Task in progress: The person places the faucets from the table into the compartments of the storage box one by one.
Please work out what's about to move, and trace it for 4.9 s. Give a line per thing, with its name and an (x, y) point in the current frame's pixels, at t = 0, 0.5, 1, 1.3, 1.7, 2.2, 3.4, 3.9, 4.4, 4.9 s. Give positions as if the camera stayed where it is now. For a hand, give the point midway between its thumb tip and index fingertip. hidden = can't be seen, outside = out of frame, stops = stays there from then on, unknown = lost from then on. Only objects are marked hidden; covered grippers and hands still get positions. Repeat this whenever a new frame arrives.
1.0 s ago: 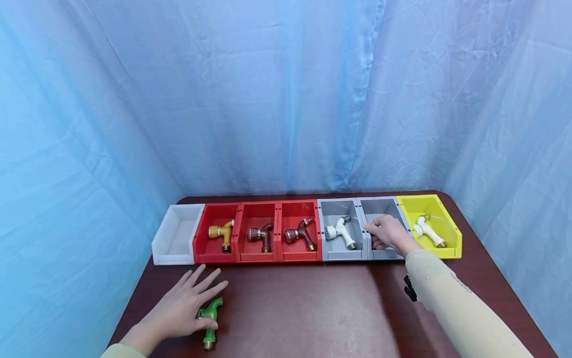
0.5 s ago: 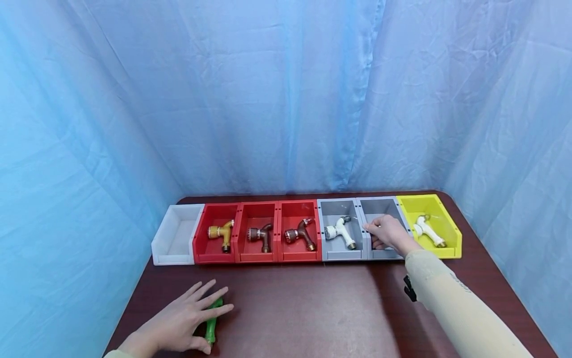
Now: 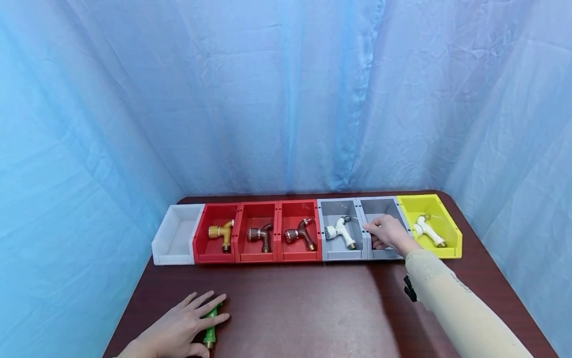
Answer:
green faucet: (210, 319) (208, 316) (204, 307) (202, 304) (201, 304) (200, 303) (185, 286) (179, 278) (173, 263) (172, 251)
left hand: (226, 333) (223, 332) (216, 323) (212, 321) (213, 321) (210, 317) (194, 300) (188, 291) (183, 277) (182, 264)

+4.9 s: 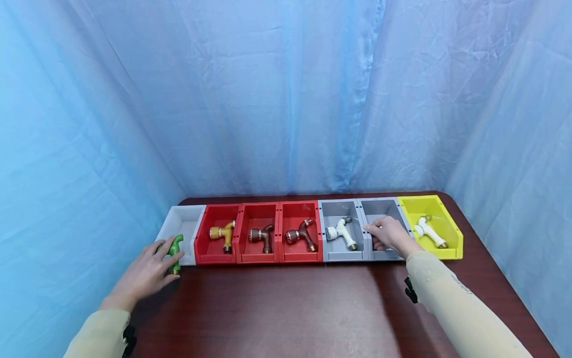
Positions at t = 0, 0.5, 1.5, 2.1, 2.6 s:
green faucet: (173, 252) (178, 240) (180, 233) (183, 233) (184, 240)
left hand: (183, 264) (187, 253) (187, 246) stops

